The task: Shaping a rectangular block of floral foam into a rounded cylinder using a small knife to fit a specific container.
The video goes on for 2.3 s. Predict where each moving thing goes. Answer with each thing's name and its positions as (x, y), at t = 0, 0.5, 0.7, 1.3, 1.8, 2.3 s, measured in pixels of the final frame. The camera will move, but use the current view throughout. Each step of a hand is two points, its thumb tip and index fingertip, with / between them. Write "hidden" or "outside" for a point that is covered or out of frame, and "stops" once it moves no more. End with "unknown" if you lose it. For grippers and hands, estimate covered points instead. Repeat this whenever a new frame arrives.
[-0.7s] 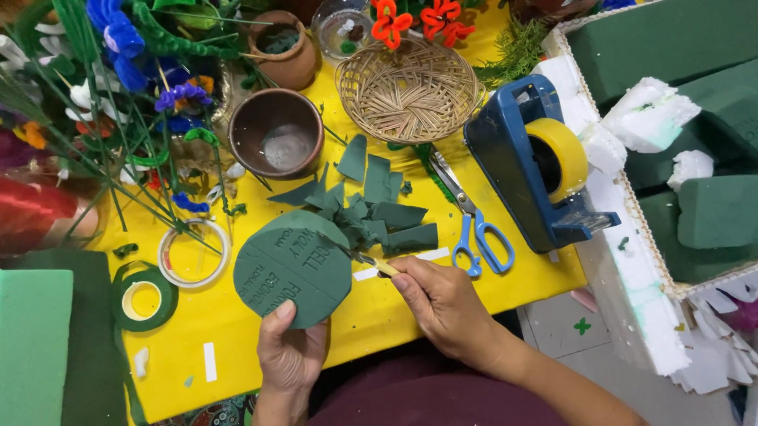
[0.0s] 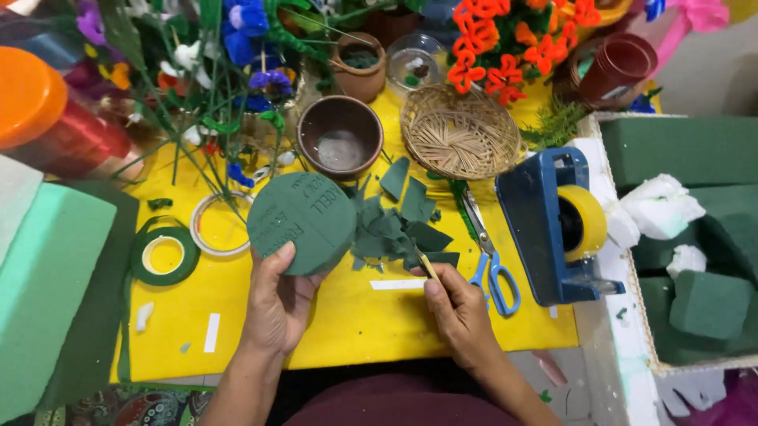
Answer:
round green floral foam block: (301, 224) (291, 138) (327, 106) (346, 115) (349, 117) (354, 115)
small knife with yellowish handle: (428, 266) (438, 283) stops
left hand: (287, 247)/(278, 208) (296, 180)/(280, 128) (352, 159)/(279, 93) (366, 162)/(303, 103) (375, 171)/(281, 77) (378, 155)/(327, 77)

